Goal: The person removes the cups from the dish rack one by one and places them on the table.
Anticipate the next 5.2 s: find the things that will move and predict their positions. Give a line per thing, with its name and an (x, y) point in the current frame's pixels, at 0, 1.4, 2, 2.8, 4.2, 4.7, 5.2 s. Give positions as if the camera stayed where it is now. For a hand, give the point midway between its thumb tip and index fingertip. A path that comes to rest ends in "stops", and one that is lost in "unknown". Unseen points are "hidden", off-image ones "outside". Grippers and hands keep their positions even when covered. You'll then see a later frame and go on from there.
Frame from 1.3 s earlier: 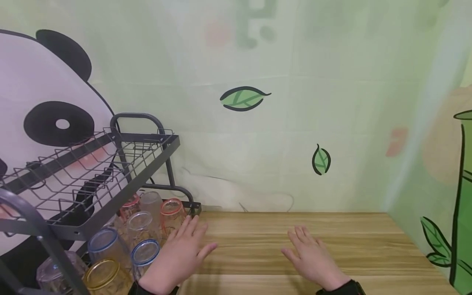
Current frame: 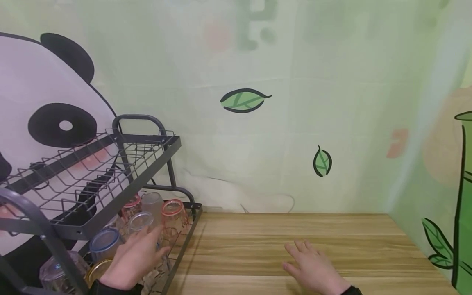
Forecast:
blue glass cup: (156, 269) (163, 253) (196, 241) (236, 239) (259, 235) stops
left hand: (172, 229) (170, 232) (197, 222) (230, 222) (244, 221) stops
right hand: (278, 247) (275, 252) (273, 249) (266, 232) (266, 214) stops

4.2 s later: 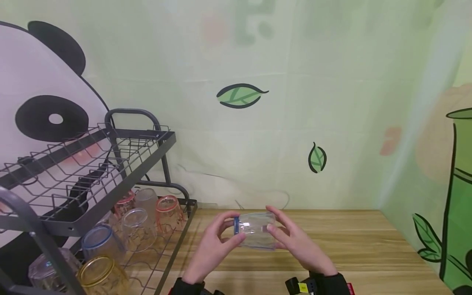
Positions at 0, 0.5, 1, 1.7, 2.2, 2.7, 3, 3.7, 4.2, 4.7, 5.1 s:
blue glass cup: (255, 230) (257, 231) (254, 230) (252, 231) (250, 231) (249, 228) (249, 225) (236, 216) (230, 216) stops
left hand: (240, 217) (242, 218) (239, 219) (238, 224) (237, 230) (241, 239) (243, 243) (239, 245) stops
right hand: (262, 210) (263, 210) (259, 210) (252, 210) (242, 212) (238, 212) (236, 210) (225, 201) (220, 202) (218, 204) (215, 202)

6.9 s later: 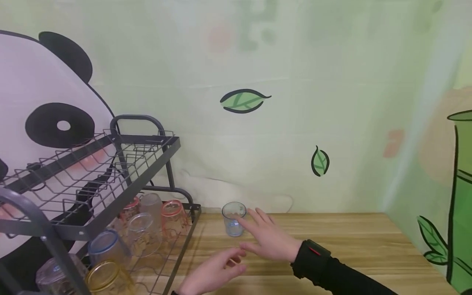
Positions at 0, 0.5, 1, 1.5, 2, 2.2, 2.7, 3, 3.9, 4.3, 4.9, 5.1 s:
pink glass cup: (174, 218) (174, 218) (174, 218) (174, 218) (177, 220) (177, 219) (179, 217) (185, 210) (227, 214) (244, 227) (252, 236) (258, 238)
left hand: (244, 252) (236, 249) (223, 215) (189, 198) (183, 207) (182, 207) (188, 204) (193, 193) (226, 197) (236, 210) (239, 222) (244, 224)
right hand: (235, 224) (256, 234) (263, 245) (264, 249) (268, 247) (269, 245) (265, 240) (263, 238) (265, 234) (267, 228) stops

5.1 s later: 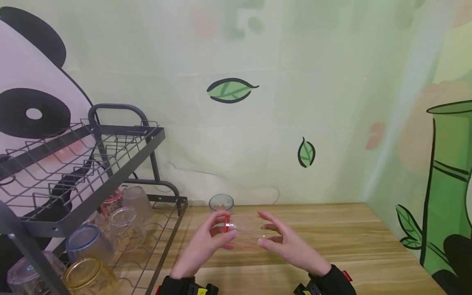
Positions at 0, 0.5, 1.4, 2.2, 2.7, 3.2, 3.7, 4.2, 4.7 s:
pink glass cup: (245, 229) (250, 228) (252, 231) (260, 236) (262, 234) (258, 223) (257, 219) (253, 212) (249, 209)
left hand: (232, 217) (237, 216) (239, 222) (240, 227) (243, 237) (242, 240) (241, 242) (232, 245) (227, 252)
right hand: (254, 218) (257, 215) (256, 218) (261, 221) (255, 221) (250, 211) (247, 208) (243, 201) (239, 197)

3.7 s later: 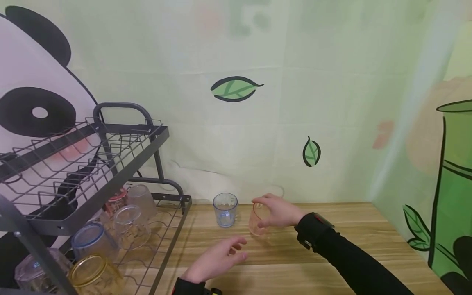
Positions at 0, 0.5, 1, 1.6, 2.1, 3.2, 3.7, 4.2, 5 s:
pink glass cup: (261, 219) (257, 212) (253, 208) (250, 209) stops
yellow glass cup: (96, 276) (96, 276) (96, 276) (96, 276) (96, 276) (96, 276) (96, 276) (96, 276) (108, 278)
left hand: (245, 241) (236, 245) (231, 252) (223, 257) (217, 258) (202, 251) (180, 245) (149, 239) (130, 242)
right hand: (250, 208) (247, 200) (242, 196) (239, 198) (237, 200) (234, 197) (239, 200) (256, 207) (277, 214)

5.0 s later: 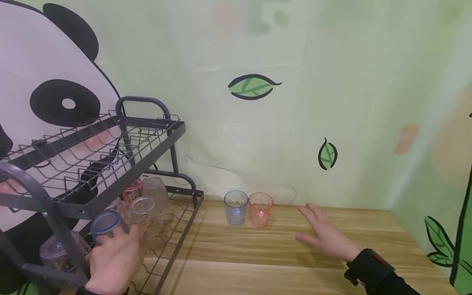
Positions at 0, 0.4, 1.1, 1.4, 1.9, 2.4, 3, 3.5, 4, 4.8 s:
yellow glass cup: (124, 264) (130, 265) (148, 255) (158, 248) (189, 243) (225, 234) (249, 223) (260, 219) (264, 220) (263, 223)
left hand: (145, 232) (151, 234) (157, 233) (166, 227) (194, 220) (225, 213) (238, 205) (245, 205) (249, 207) (249, 210)

